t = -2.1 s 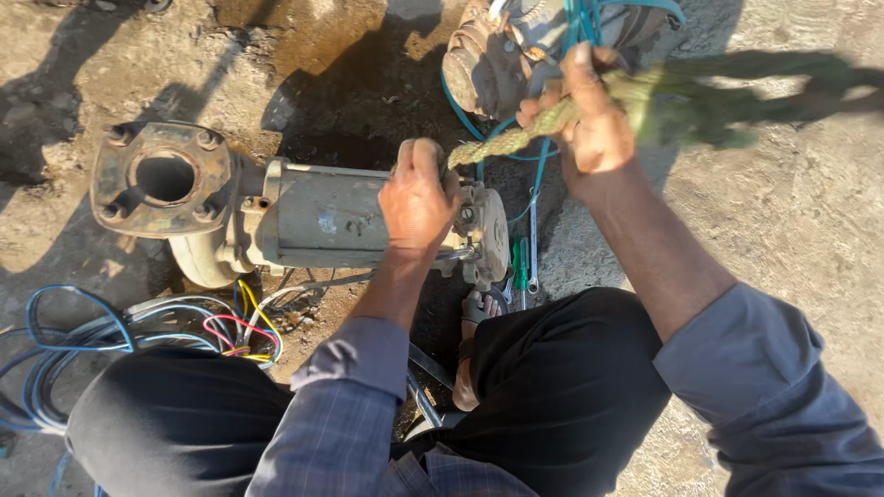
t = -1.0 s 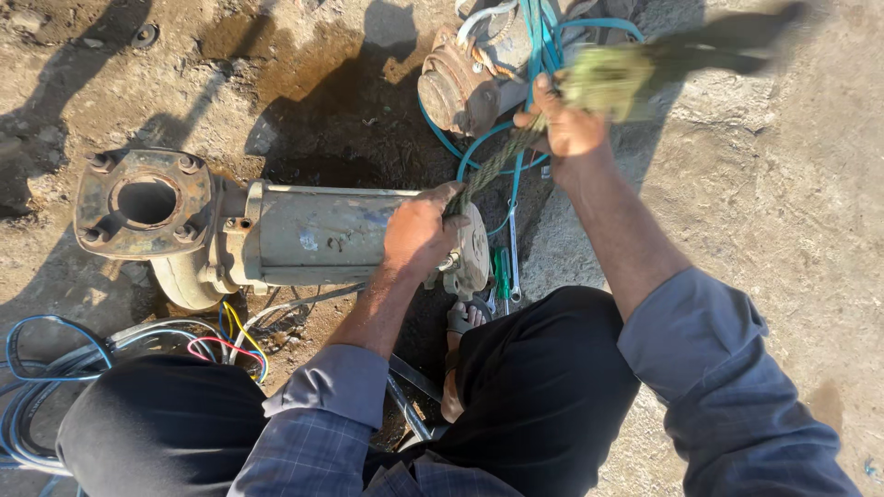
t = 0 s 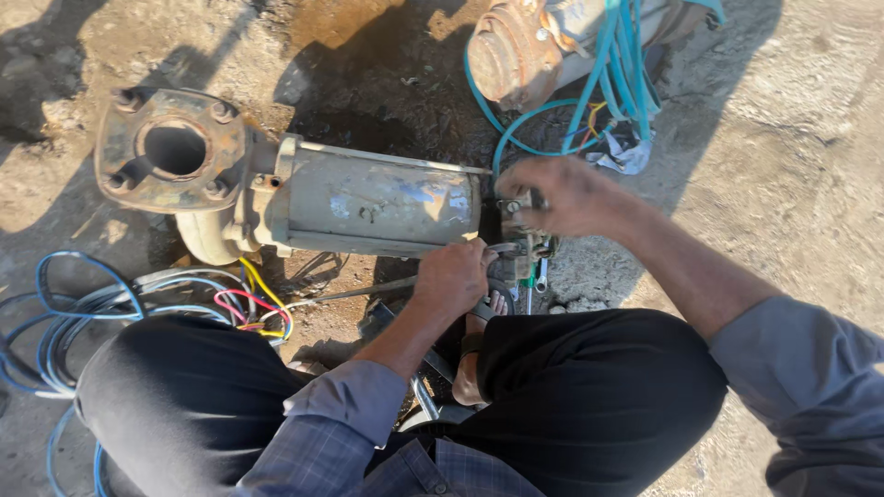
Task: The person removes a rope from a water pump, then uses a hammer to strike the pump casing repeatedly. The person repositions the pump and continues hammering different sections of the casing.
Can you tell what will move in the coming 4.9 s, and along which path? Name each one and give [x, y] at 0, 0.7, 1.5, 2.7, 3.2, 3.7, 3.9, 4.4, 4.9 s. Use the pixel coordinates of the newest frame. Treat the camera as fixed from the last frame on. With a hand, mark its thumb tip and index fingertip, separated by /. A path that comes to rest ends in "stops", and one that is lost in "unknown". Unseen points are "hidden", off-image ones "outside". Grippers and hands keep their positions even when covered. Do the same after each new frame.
round pump end cover: [519, 237] [521, 220] hidden [507, 228] [507, 228] [507, 228] [507, 228] [518, 216] [530, 203]
coiled grey power cable with colored wires: [145, 315] [120, 369] [328, 197] [147, 195] [68, 271] [646, 27] [869, 146] [848, 154] [848, 154]
left hand: [491, 256]/[474, 258] [252, 344]/[219, 344] [651, 287]/[580, 123] [169, 223]/[114, 201] unknown
right hand: [523, 217]/[508, 187] [516, 279]/[518, 256] [470, 275]/[463, 234] [581, 164]/[535, 181] [471, 266]/[475, 261] [485, 311]/[469, 303] [499, 198]/[495, 188] unknown

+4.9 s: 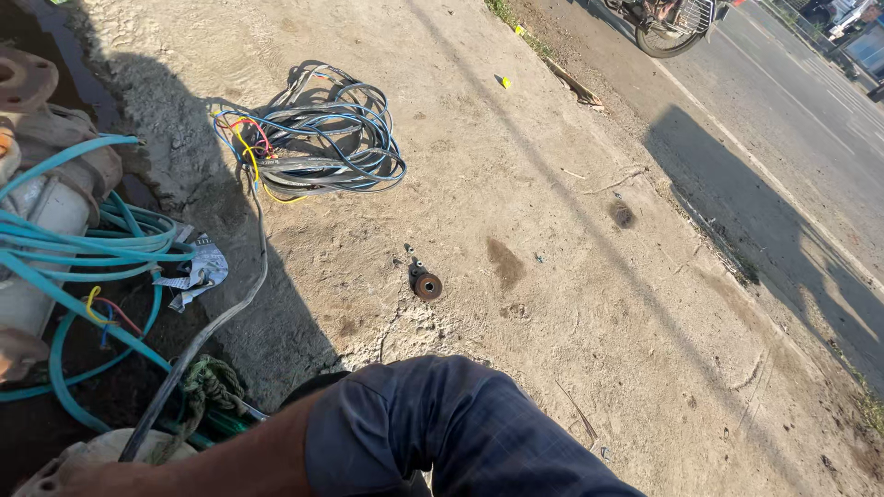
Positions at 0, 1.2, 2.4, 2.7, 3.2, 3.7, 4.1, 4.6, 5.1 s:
round pump end cover: [104, 458] [150, 453] [153, 435] [164, 423] [178, 412] [168, 416] [176, 411] [205, 394] [234, 383]
left hand: [188, 408]/[163, 406] [226, 468]/[167, 474] [210, 440]/[187, 436] [217, 429]/[191, 433] [229, 426]/[198, 432] [205, 442]/[193, 436] [211, 435]/[183, 437] [239, 430]/[205, 419] outside
right hand: outside [114, 495]/[141, 479] [176, 458]/[189, 432] [196, 427]/[208, 401] [191, 451]/[202, 429] [197, 445]/[204, 421] [186, 428]/[216, 398] [261, 372]/[279, 351] [207, 435]/[175, 405]

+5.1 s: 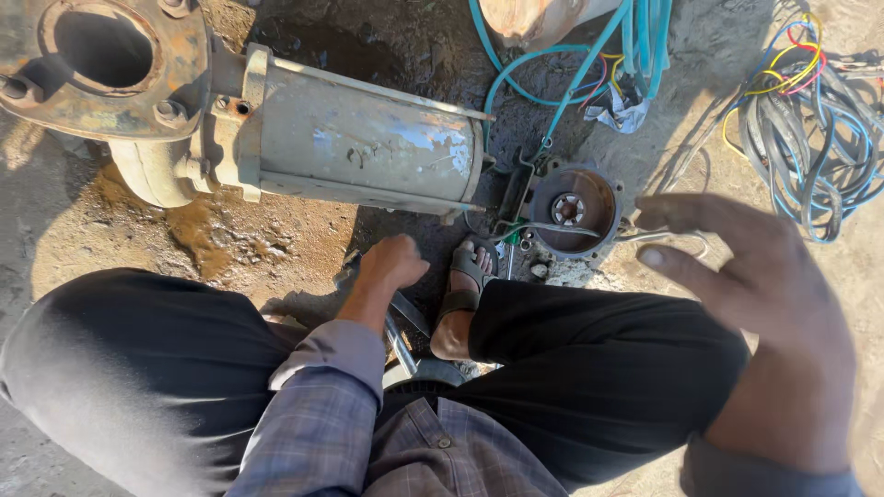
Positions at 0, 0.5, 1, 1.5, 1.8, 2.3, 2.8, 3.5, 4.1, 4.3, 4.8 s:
grey water pump with flange: [283, 131] [283, 131] [283, 131] [283, 131] [283, 131] [283, 131] [303, 136] [296, 181] [291, 192] [308, 195] [320, 216]
small sledgehammer with metal handle: [395, 338] [373, 295] [364, 278] [355, 240] [471, 221] [458, 80] outside [524, 8] outside [267, 136] [267, 148]
left hand: [431, 262]/[413, 254] [406, 279]/[362, 299] [399, 265]/[391, 275] [379, 263]/[367, 287] [65, 289]/[16, 243] outside [150, 134]/[129, 101] [141, 257]/[129, 218] [147, 290]/[135, 244] [153, 290]/[137, 253] [146, 326]/[137, 294]
right hand: [662, 258]/[667, 212] [519, 349]/[509, 289] [429, 332]/[426, 273] [333, 342]/[326, 310] [405, 270]/[420, 290] [383, 120]/[387, 144] [389, 15]/[403, 44] [441, 48]/[450, 77] [403, 36]/[419, 56] [288, 191]/[309, 185] [279, 207]/[303, 189]

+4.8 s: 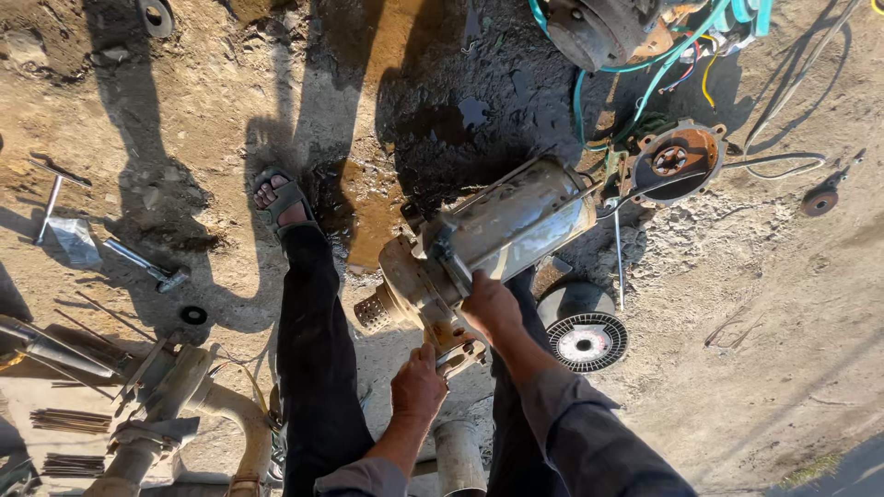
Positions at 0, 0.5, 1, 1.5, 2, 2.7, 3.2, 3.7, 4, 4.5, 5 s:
grey water pump with flange: [477, 248] [477, 251] [480, 248] [483, 248] [477, 247] [477, 248] [463, 218] stops
small sledgehammer with metal handle: [447, 255] [450, 259] [450, 257] [453, 259] [456, 251] [370, 302] [621, 369] [467, 372] [515, 362] [540, 369] [549, 375]
left hand: [443, 364]/[429, 351] [451, 371]/[439, 357] [451, 366]/[438, 354] [455, 367]/[441, 357] [449, 369]/[437, 354] [459, 367]/[443, 359] [386, 296]/[362, 268] [400, 320]/[404, 246] [391, 314]/[410, 249] [383, 318]/[406, 256] [379, 315]/[407, 255]
right hand: [475, 292]/[476, 267] [474, 294]/[484, 277] [474, 285]/[480, 272] [488, 294]/[495, 282] [490, 290]/[495, 277] [433, 319]/[432, 304] [551, 401]/[552, 410] [435, 381]/[434, 392] [480, 356]/[475, 353] [500, 357]/[497, 362] [509, 358]/[506, 362]

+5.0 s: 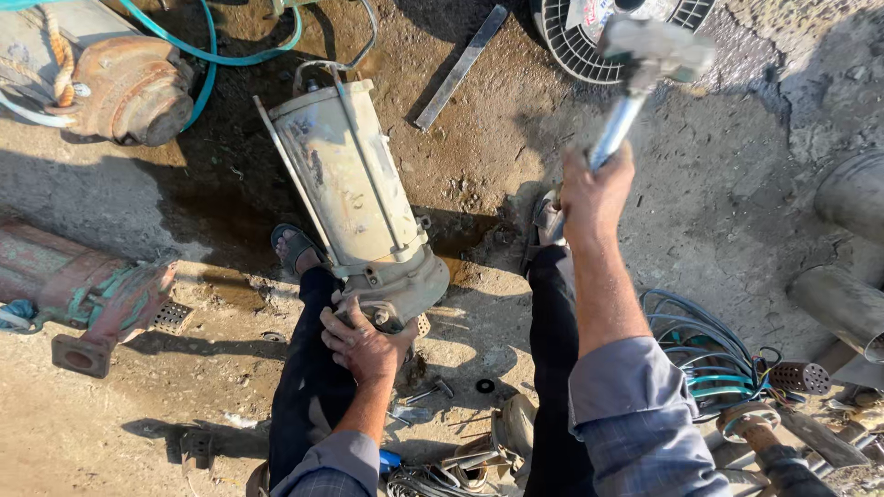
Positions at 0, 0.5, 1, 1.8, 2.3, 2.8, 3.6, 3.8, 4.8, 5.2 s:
grey water pump with flange: [356, 210] [359, 210] [358, 209] [361, 208] [364, 210] [367, 209] [373, 214] stops
small sledgehammer with metal handle: [639, 83] [614, 85] [530, 154] [451, 256] [528, 205] [616, 162] [477, 253] [662, 129] [523, 277] [459, 271]
right hand: [562, 165]/[578, 164] [556, 153]/[555, 165] [523, 216]/[546, 205] [483, 290]/[486, 277] [507, 252]/[532, 239] [553, 221]/[576, 214] [529, 280]/[525, 271] [587, 201]/[604, 201] [520, 319]/[537, 314] [486, 300]/[503, 284]

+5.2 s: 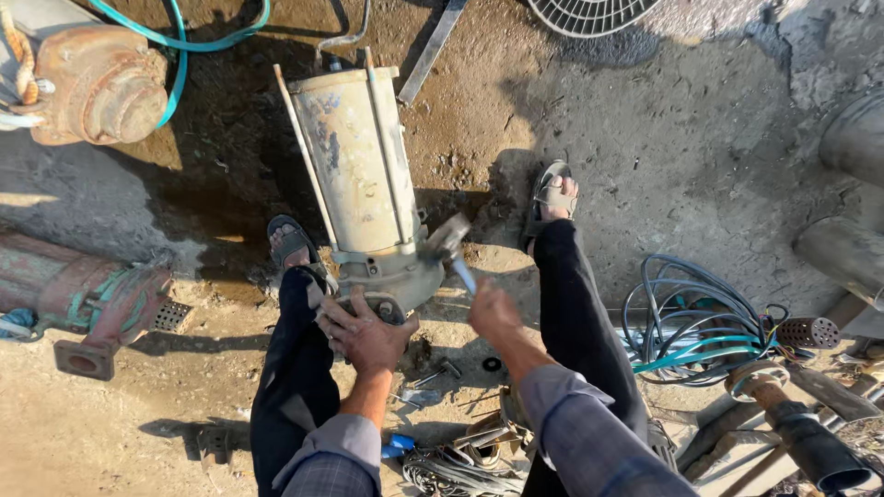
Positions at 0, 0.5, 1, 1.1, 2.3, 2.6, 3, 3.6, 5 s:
grey water pump with flange: [362, 197] [364, 196] [368, 198] [366, 195] [371, 195] [397, 190] [409, 203] [416, 194] [413, 197]
small sledgehammer with metal handle: [453, 248] [493, 215] [589, 155] [472, 232] [290, 223] [386, 241] [210, 115] [289, 187] [230, 125]
left hand: [419, 320]/[356, 287] [417, 324]/[355, 287] [421, 319]/[357, 285] [416, 319]/[356, 285] [436, 319]/[407, 309] [490, 323]/[460, 311] [486, 316]/[469, 307] [504, 315]/[483, 299] [517, 316]/[481, 287]
right hand: [483, 276]/[499, 258] [500, 269]/[517, 249] [534, 225]/[558, 209] [499, 268]/[510, 252] [328, 268]/[340, 244] [414, 260]/[414, 237] [291, 207]/[306, 189] [328, 227]/[327, 207] [301, 180]/[307, 157]

